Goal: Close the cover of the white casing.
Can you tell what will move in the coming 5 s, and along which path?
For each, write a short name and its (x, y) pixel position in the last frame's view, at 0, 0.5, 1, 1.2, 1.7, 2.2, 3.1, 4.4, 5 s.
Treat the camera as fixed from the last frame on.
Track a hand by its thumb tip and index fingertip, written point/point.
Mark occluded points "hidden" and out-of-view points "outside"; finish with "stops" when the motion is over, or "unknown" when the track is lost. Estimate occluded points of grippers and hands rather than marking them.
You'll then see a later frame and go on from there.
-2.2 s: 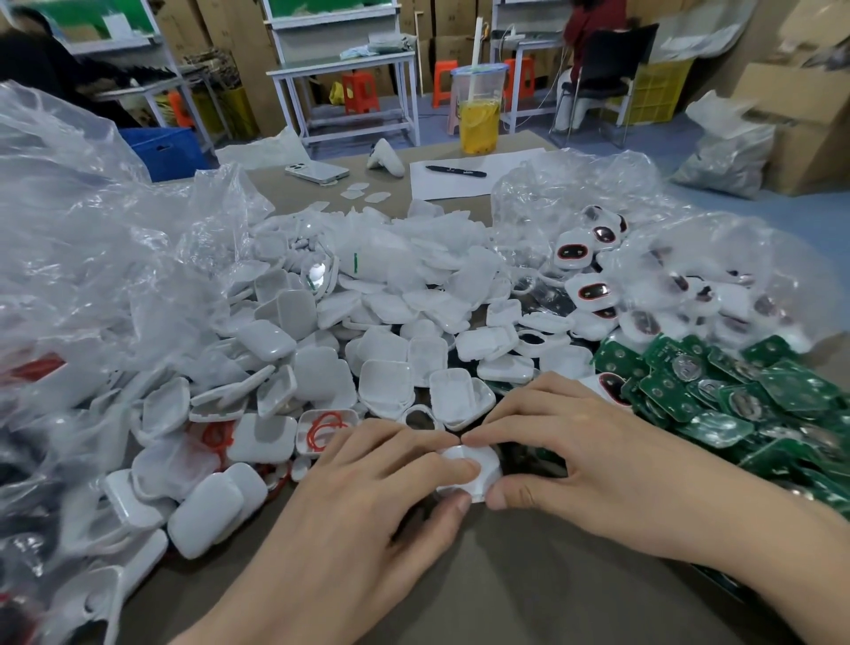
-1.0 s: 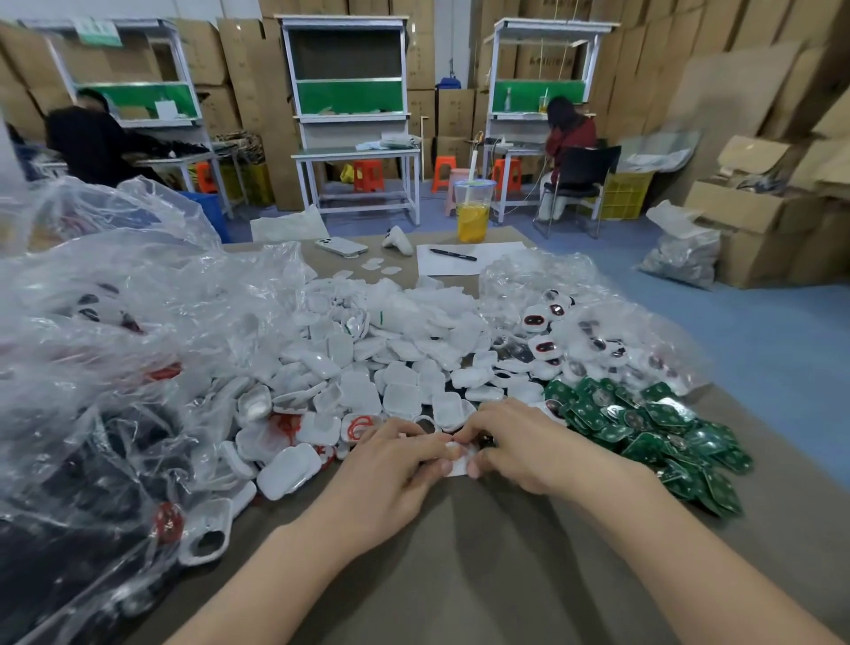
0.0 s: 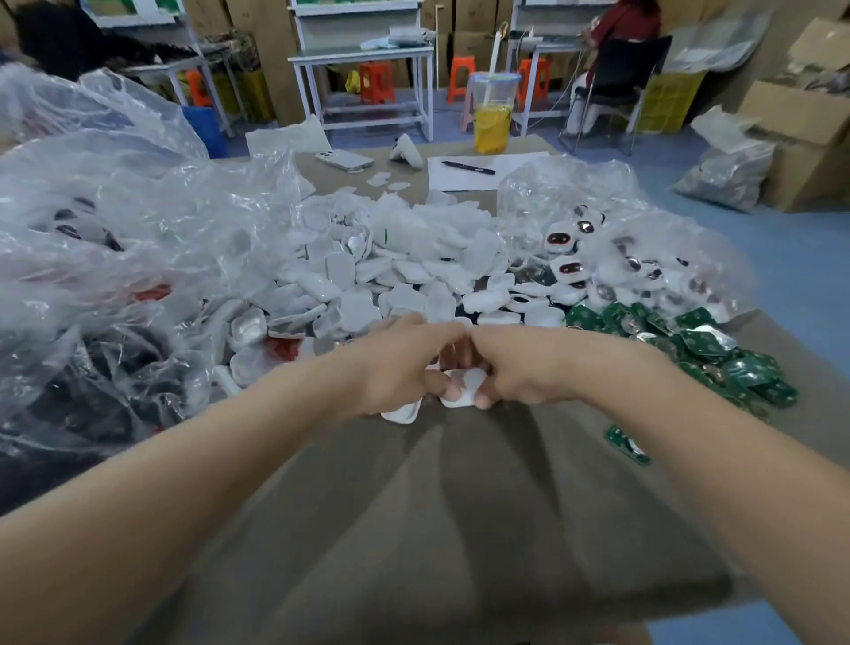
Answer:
white plastic casing with cover: (462, 387) (445, 330) (441, 326) (446, 320) (446, 322) (451, 324) (612, 247) hidden hidden
clear plastic bag of assembled casings: (624, 243) (624, 243) (624, 243) (624, 243) (624, 243) (624, 243) (638, 234) (646, 218) (626, 232)
left hand: (458, 386)/(465, 368) (444, 337)/(439, 334) (437, 332)/(436, 333) (445, 324)/(440, 321) (446, 334)/(440, 326) (441, 338)/(441, 333) (577, 238)/(572, 213) (509, 211)/(517, 193) (442, 331)/(438, 328)
right hand: (472, 401)/(470, 380) (450, 341)/(453, 325) (441, 337)/(450, 319) (445, 332)/(453, 313) (447, 327)/(453, 303) (455, 329)/(453, 314) (619, 253)/(626, 225) (657, 236)/(746, 183) (489, 306)/(487, 293)

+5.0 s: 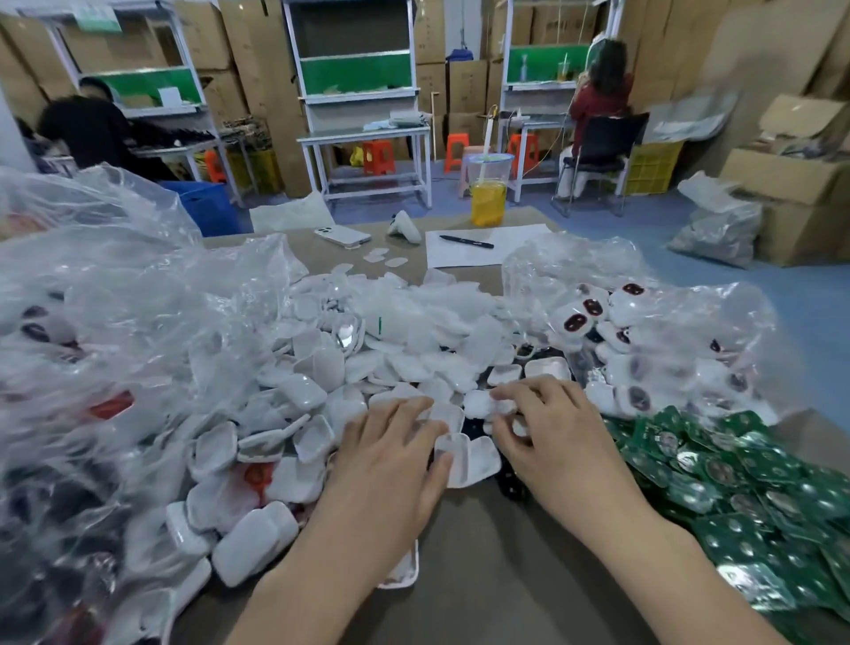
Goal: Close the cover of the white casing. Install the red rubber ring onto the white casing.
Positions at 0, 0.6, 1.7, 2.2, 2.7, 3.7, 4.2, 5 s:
white casing shell with two holes: (398, 495) (398, 495) (398, 495) (398, 495) (398, 495) (398, 495) (392, 501) (451, 420)
white shell with green circuit board: (513, 448) (513, 448) (513, 448) (525, 471) (454, 453) hidden hidden hidden
white plastic casing shell: hidden hidden hidden (537, 397) (550, 379) hidden hidden hidden
left hand: (441, 452)/(437, 441) (381, 422)/(371, 421) (453, 471)/(448, 440) (512, 480)/(512, 464) (448, 475)/(439, 461) (344, 522)/(337, 510) (352, 474)/(358, 465) (423, 422)/(443, 422)
right hand: (496, 416)/(493, 395) (518, 383)/(514, 379) (518, 414)/(518, 422) (556, 364)/(555, 403) (542, 359)/(537, 376) (411, 493)/(399, 471) (408, 516)/(400, 497) (447, 447)/(449, 456)

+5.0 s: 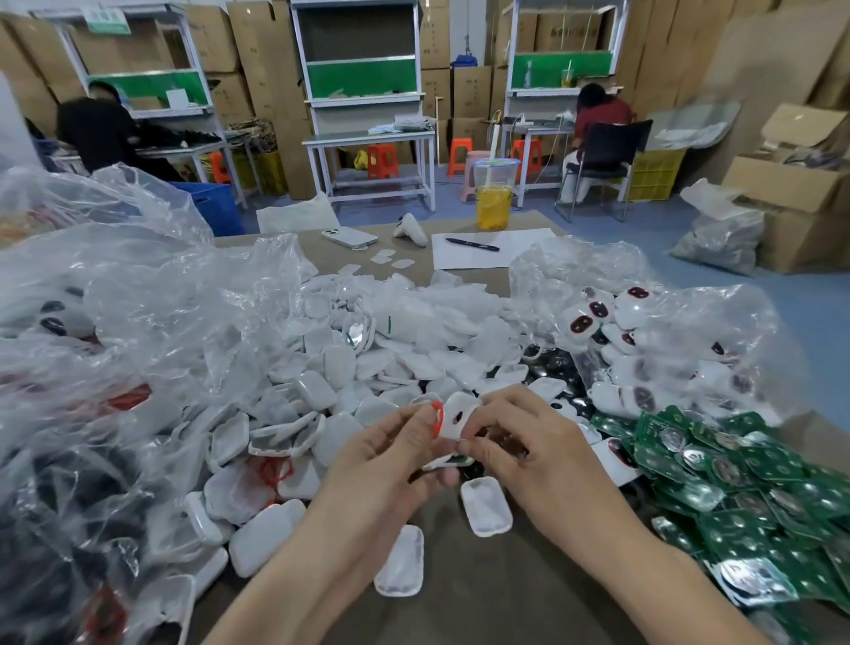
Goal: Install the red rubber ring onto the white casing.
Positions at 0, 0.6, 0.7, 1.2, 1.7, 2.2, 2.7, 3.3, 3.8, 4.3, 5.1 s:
white casing shell with two holes: (460, 416) (474, 411) (472, 423) (468, 422) (485, 456) (499, 427) (493, 430) (462, 441) (460, 439) (457, 436) (454, 444)
red rubber ring: (437, 418) (442, 420) (434, 418) (442, 430) hidden hidden hidden (449, 432) (449, 429) (455, 422) (450, 434)
left hand: (438, 414)/(456, 416) (437, 411)/(445, 401) (425, 410)/(440, 402) (447, 426)/(433, 431) (443, 443)/(452, 450) (452, 433)/(478, 423) (460, 455)/(459, 439) (453, 439)/(455, 411) (450, 439)/(455, 411) (450, 435)/(452, 397) (439, 429)/(453, 409)
right hand: (458, 441)/(460, 449) (458, 424)/(470, 409) (445, 448)/(465, 416) (462, 431)/(446, 398) (454, 461)/(455, 420) (465, 437)/(473, 402) (463, 440)/(461, 406) (457, 432)/(434, 401) (457, 430)/(433, 398) (463, 430)/(431, 404) (458, 432)/(425, 409)

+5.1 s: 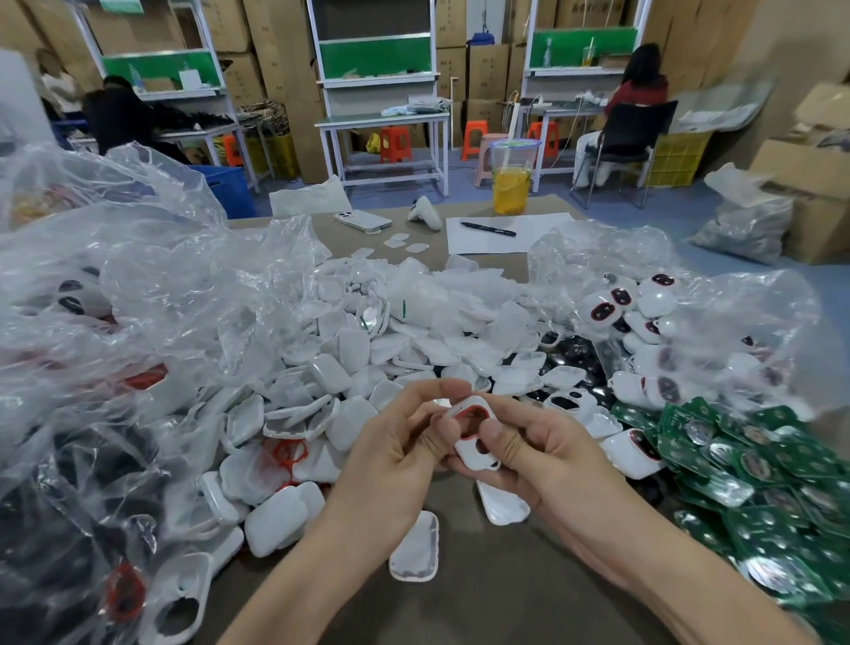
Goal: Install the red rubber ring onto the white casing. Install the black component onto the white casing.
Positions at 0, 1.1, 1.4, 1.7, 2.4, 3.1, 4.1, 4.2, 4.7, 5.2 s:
white casing shell with two holes: (474, 432) (528, 385) (549, 383) (593, 370) (583, 378) (524, 398) (489, 393) (492, 396) (566, 369) (570, 370)
red rubber ring: (470, 422) (531, 371) (559, 369) (599, 359) (582, 367) (527, 385) hidden hidden (570, 358) hidden
black oval component: hidden hidden hidden hidden hidden (484, 394) (490, 383) (492, 387) (573, 357) (573, 355)
left hand: (460, 416)/(473, 396) (378, 413)/(402, 388) (342, 447)/(359, 426) (475, 439)/(488, 424) (527, 408)/(521, 407) (482, 394)/(505, 377) (489, 378)/(492, 371) (487, 382)/(491, 378) (533, 455)/(533, 430) (542, 488)/(534, 479)
right hand: (478, 420)/(444, 396) (529, 374)/(512, 342) (549, 367)/(535, 346) (592, 348)/(588, 331) (604, 336)/(546, 342) (513, 378)/(509, 373) (501, 405)/(495, 375) (501, 404)/(498, 380) (566, 360)/(579, 353) (570, 355)/(585, 356)

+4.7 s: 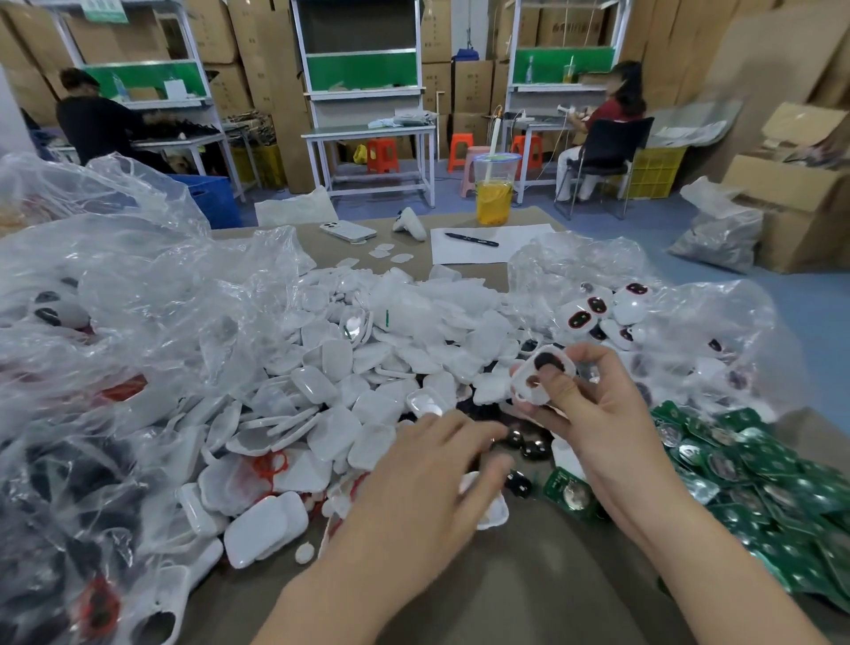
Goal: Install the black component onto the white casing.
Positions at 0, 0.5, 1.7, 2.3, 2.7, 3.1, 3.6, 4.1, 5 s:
white casing shell with two holes: (542, 375) (545, 376) (588, 358) (584, 368) (498, 429) (483, 482) (496, 451) (498, 453) (491, 454)
black oval component: (549, 363) (548, 361) (602, 348) (598, 358) hidden hidden hidden hidden hidden
small round white button: (304, 553) (304, 553) (304, 553) (304, 553) (304, 553) (355, 527) (420, 493) (484, 460) hidden
left hand: (510, 459)/(511, 435) (519, 491)/(512, 484) (524, 497)/(530, 464) (520, 459)/(523, 417) (314, 477)/(323, 462) (322, 540)/(330, 537) (391, 496)/(420, 485) (467, 451)/(475, 434) (483, 453)/(501, 458)
right hand: (542, 366)/(554, 359) (546, 361)/(559, 363) (594, 341)/(606, 347) (592, 351)/(602, 357) (498, 402)/(512, 408) (479, 456)/(485, 457) (493, 434)/(506, 439) stops

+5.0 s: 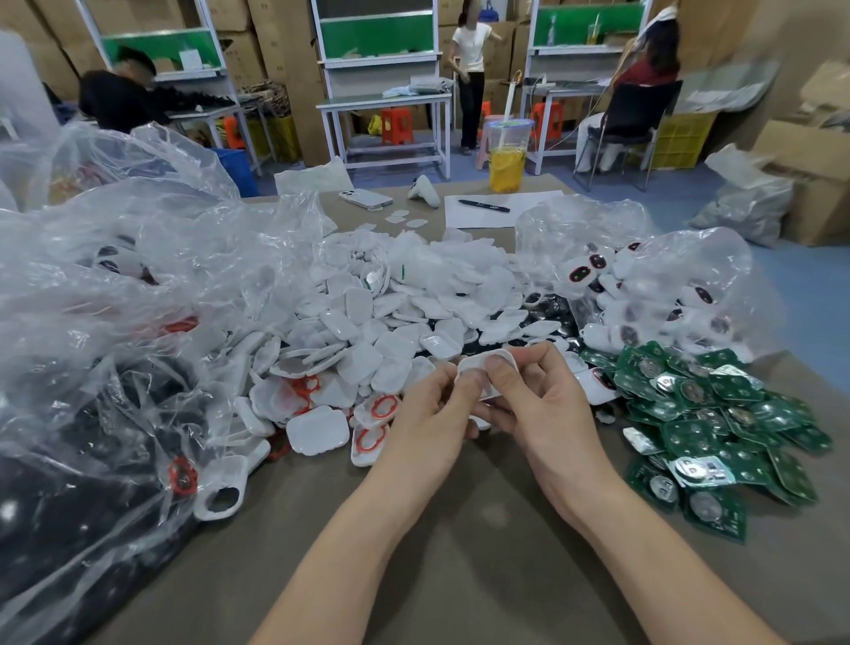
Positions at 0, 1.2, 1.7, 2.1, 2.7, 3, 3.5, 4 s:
white casing shell with two holes: (487, 372) (482, 375) (485, 372) (479, 377) (489, 426) (489, 460) stops
black oval component: hidden (494, 367) (497, 364) (486, 366) (501, 424) (500, 462) stops
left hand: (481, 368)/(496, 378) (472, 375)/(487, 372) (473, 376)/(494, 377) (468, 383)/(475, 392) (480, 421)/(483, 418) (479, 450)/(474, 442) (476, 430)/(477, 424) (431, 374)/(426, 387)
right hand: (493, 358)/(501, 359) (491, 369)/(492, 361) (493, 367)/(492, 358) (488, 367)/(483, 360) (494, 412)/(503, 413) (484, 446)/(507, 442) (483, 432)/(509, 421) (548, 331)/(538, 314)

